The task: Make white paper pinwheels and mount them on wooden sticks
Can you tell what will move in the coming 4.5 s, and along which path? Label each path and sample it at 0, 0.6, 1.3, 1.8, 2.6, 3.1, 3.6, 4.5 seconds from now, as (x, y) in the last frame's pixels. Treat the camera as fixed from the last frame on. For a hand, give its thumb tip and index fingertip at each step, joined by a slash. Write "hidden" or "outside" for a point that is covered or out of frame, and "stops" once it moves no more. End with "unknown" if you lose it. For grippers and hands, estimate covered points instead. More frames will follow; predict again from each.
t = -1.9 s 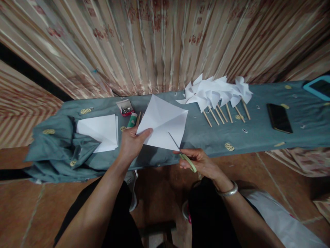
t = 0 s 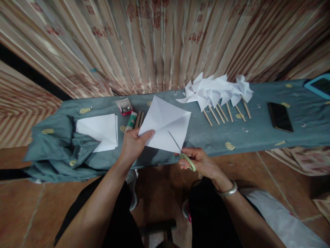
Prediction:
creased white paper square: (166, 125) (159, 121) (178, 149) (178, 135) (170, 128) (148, 112) (150, 114) (155, 116)
green-handled scissors: (182, 153) (185, 152) (203, 138) (204, 134) (197, 130) (181, 150) (177, 156) (177, 156)
left hand: (155, 132)/(153, 131) (149, 128)/(147, 128) (165, 147)/(162, 148) (165, 130)/(167, 127) (179, 138)/(173, 132) (158, 124)/(148, 114) unknown
right hand: (177, 162)/(175, 159) (184, 167)/(180, 160) (195, 144)/(196, 132) (194, 142)/(196, 133) (185, 138)/(188, 131) (175, 159)/(173, 154) (171, 167)/(170, 162) (172, 169)/(171, 161)

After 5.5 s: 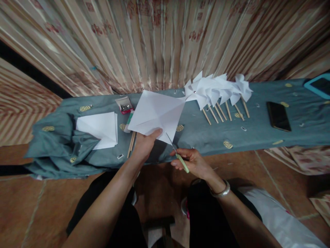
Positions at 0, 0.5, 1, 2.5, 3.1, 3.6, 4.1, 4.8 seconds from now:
creased white paper square: (157, 116) (160, 119) (163, 120) (167, 123) (167, 124) (163, 120) (170, 122) (182, 125)
green-handled scissors: (176, 152) (177, 152) (177, 151) (178, 151) (178, 150) (177, 152) (200, 136) (208, 126)
left hand: (162, 129)/(154, 119) (165, 132)/(159, 122) (167, 133)/(162, 125) (170, 137)/(165, 129) (170, 137)/(165, 132) (166, 134)/(160, 125) unknown
right hand: (171, 165)/(170, 157) (171, 164)/(171, 158) (170, 162)/(170, 157) (171, 162)/(175, 161) (171, 162)/(177, 162) (171, 164)/(171, 158) (195, 143)/(190, 140) (194, 134)/(195, 131)

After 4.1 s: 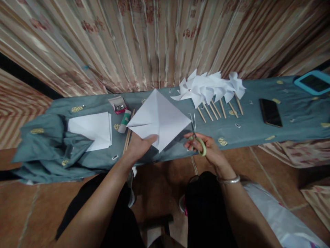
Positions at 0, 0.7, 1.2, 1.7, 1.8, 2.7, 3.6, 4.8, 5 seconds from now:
creased white paper square: (165, 121) (176, 124) (165, 122) (149, 112) (148, 112) (152, 114) (150, 114) (151, 116) (152, 117)
green-handled scissors: (194, 134) (202, 124) (190, 124) (176, 142) (172, 147) (169, 150) stops
right hand: (190, 142)/(185, 139) (188, 133)/(189, 129) (177, 130)/(179, 126) (171, 148)/(167, 146) (167, 156)/(164, 153) (164, 159)/(162, 157) (164, 161)/(163, 156) stops

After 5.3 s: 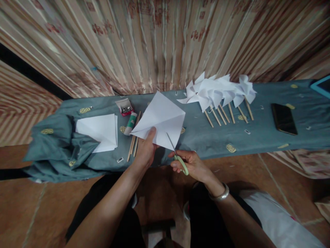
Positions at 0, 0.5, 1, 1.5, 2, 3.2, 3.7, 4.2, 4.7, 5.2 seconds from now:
creased white paper square: (161, 121) (163, 124) (165, 124) (166, 125) (166, 125) (177, 147) (182, 129) (174, 131) (153, 117) (157, 118)
green-handled scissors: (176, 153) (177, 153) (177, 152) (178, 152) (178, 151) (205, 138) (208, 132) (200, 134) (175, 157) (173, 158)
left hand: (156, 127)/(152, 120) (158, 128)/(154, 122) (161, 130)/(157, 124) (162, 131)/(159, 125) (162, 130)/(159, 125) (160, 134)/(166, 134) (175, 140)/(176, 138) (181, 143)/(176, 137) (161, 128)/(153, 120) (164, 131)/(156, 121)
right hand: (169, 165)/(169, 159) (169, 164)/(169, 158) (169, 162)/(169, 159) (170, 161)/(171, 161) (169, 162)/(171, 161) (192, 147)/(195, 144) (194, 137)/(197, 137) (186, 139)/(188, 138) (171, 167)/(167, 164) (168, 171)/(168, 169)

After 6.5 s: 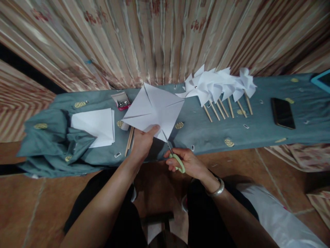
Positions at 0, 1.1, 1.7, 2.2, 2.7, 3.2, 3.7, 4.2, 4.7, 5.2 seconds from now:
creased white paper square: (154, 112) (159, 116) (163, 119) (164, 121) (164, 122) (161, 119) (158, 121) (168, 130) (162, 131) (162, 131)
green-handled scissors: (171, 151) (173, 149) (174, 148) (175, 148) (175, 148) (173, 149) (196, 144) (211, 130) (205, 126) (200, 126)
left hand: (160, 125)/(155, 118) (164, 130)/(161, 127) (167, 134)/(162, 130) (169, 135)/(163, 131) (169, 136)/(164, 134) (166, 133)/(162, 129) (164, 134)/(158, 128) (175, 142)/(170, 137) (156, 149)/(155, 148) (125, 130)/(120, 120)
right hand: (164, 163)/(165, 161) (165, 159)/(167, 157) (165, 158)/(167, 156) (166, 157)/(165, 155) (165, 156)/(168, 158) (165, 161)/(166, 157) (193, 152)/(196, 143) (211, 136)/(216, 133) (203, 131)/(208, 129) (201, 128)/(205, 128)

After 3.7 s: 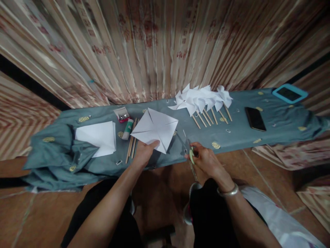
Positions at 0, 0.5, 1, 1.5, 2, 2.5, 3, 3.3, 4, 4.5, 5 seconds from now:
creased white paper square: (155, 130) (164, 136) (159, 137) stops
green-handled scissors: (188, 147) (201, 136) (195, 133) (191, 132) stops
green and white glue stick: (128, 128) (128, 128) (128, 128) (128, 128) (129, 128) (132, 125) (164, 138) (166, 137) (174, 134) (177, 132) (173, 133)
white glue stick cap: (126, 136) (126, 136) (126, 136) (126, 136) (127, 136) (125, 132) (152, 145) (153, 144) (127, 135) stops
left hand: (161, 140)/(156, 135) (170, 146)/(166, 143) (155, 154)/(154, 153) (127, 139)/(122, 131) (130, 136)/(126, 133) (130, 133)/(130, 129) (158, 149)/(156, 142) (157, 148)/(155, 142) (128, 138)/(131, 130) (134, 134)/(137, 124) (169, 155)/(168, 142)
right hand: (187, 155)/(188, 147) (201, 141)/(205, 138) (195, 136)/(198, 135) (192, 134)/(196, 134) (186, 133)/(188, 132) (178, 133)/(178, 133) (158, 144)/(160, 145) (159, 141)/(161, 143) (169, 136)/(171, 137) (171, 134)/(174, 131) (167, 135)/(169, 131)

